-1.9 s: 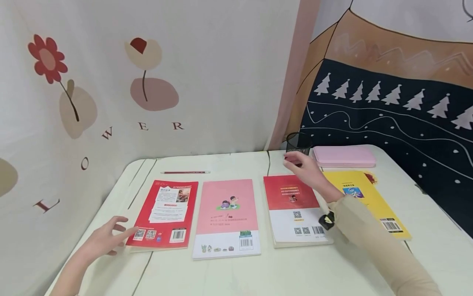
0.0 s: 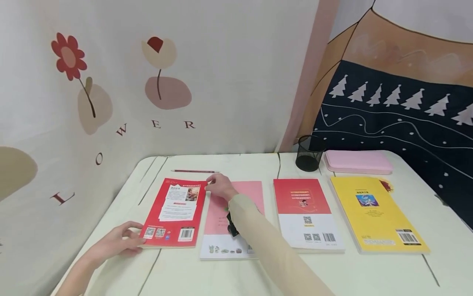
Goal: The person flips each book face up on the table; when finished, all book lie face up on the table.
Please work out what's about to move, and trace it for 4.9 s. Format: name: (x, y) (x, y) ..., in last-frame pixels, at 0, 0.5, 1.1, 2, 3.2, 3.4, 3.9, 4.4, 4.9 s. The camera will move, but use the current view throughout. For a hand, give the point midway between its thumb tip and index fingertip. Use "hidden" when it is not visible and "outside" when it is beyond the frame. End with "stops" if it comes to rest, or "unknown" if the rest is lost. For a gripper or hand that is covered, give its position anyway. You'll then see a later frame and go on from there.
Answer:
red storybook with colorful illustrated front cover: (175, 211) (175, 212) (176, 214) (176, 206) (180, 201) (181, 202) (182, 201) (180, 195) (181, 192)
left hand: (137, 236) (138, 239) (139, 239) (138, 231) (140, 227) (140, 228) (141, 227) (141, 221) (148, 224)
right hand: (198, 185) (198, 187) (199, 185) (204, 176) (207, 164) (206, 164) (205, 164) (207, 160) (208, 157)

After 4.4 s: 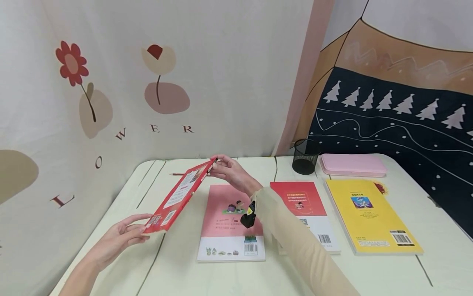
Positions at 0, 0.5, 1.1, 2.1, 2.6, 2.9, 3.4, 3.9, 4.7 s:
red storybook with colorful illustrated front cover: (178, 197) (179, 194) (178, 192) (172, 183) (169, 182) (171, 184) (173, 185) (176, 198) (176, 207)
left hand: (139, 223) (146, 225) (140, 219) (134, 213) (132, 212) (133, 213) (134, 213) (122, 207) (129, 224)
right hand: (205, 163) (206, 160) (207, 159) (207, 175) (205, 180) stops

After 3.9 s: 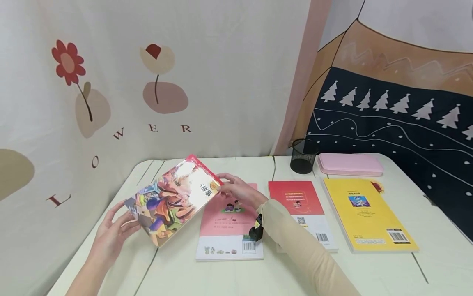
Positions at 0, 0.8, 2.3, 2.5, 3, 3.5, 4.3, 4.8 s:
red storybook with colorful illustrated front cover: (174, 198) (175, 207) (160, 217) stops
left hand: (121, 207) (128, 224) (116, 246) (114, 247) (114, 243) (142, 224) (182, 228) (191, 236)
right hand: (208, 183) (206, 181) (182, 194) (179, 195) (182, 192) (201, 187) (231, 186) (244, 183)

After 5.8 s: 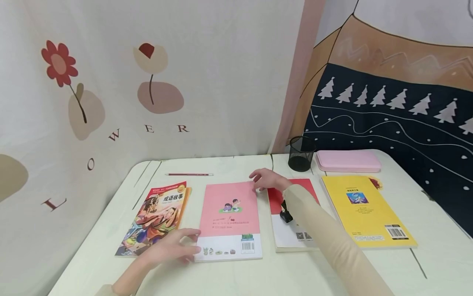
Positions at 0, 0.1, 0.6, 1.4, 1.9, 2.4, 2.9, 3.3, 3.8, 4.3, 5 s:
pink and white book with cartoon children: (228, 219) (228, 219) (228, 218) (228, 215) (229, 210) (229, 204) (232, 199) (233, 197) (236, 196) (236, 197) (231, 189)
right hand: (244, 183) (244, 181) (243, 181) (243, 175) (248, 173) (250, 169) (254, 161) (254, 156) (255, 153) (254, 151) (254, 145)

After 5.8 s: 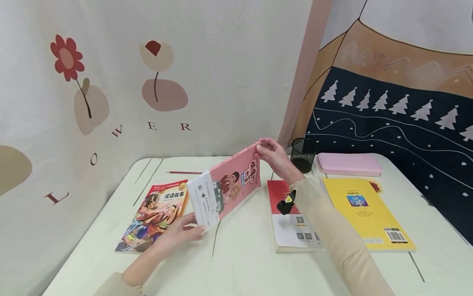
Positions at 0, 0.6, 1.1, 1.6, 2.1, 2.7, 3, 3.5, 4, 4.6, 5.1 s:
pink and white book with cartoon children: (227, 187) (224, 193) (225, 200) (223, 205) (221, 212) (224, 215) (227, 216) (227, 217) (226, 218) (223, 222) (225, 223)
left hand: (198, 222) (200, 224) (200, 230) (200, 238) (201, 246) (202, 254) (200, 254) (191, 214) (192, 215) (189, 232) (187, 245)
right hand: (251, 143) (243, 145) (235, 151) (229, 161) (225, 172) (228, 174) (235, 175) (240, 182) (236, 184) (239, 181) (245, 188)

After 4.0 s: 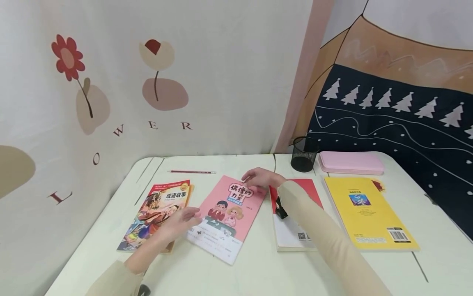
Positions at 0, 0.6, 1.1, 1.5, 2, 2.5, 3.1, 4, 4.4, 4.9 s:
left hand: (193, 215) (190, 231) (188, 245) (188, 246) (187, 241) (189, 237) (220, 220) (252, 224) (263, 226) (269, 229)
right hand: (237, 183) (241, 180) (246, 187) (246, 187) (242, 183) (241, 179) (259, 171) (296, 174) (301, 179) (301, 185)

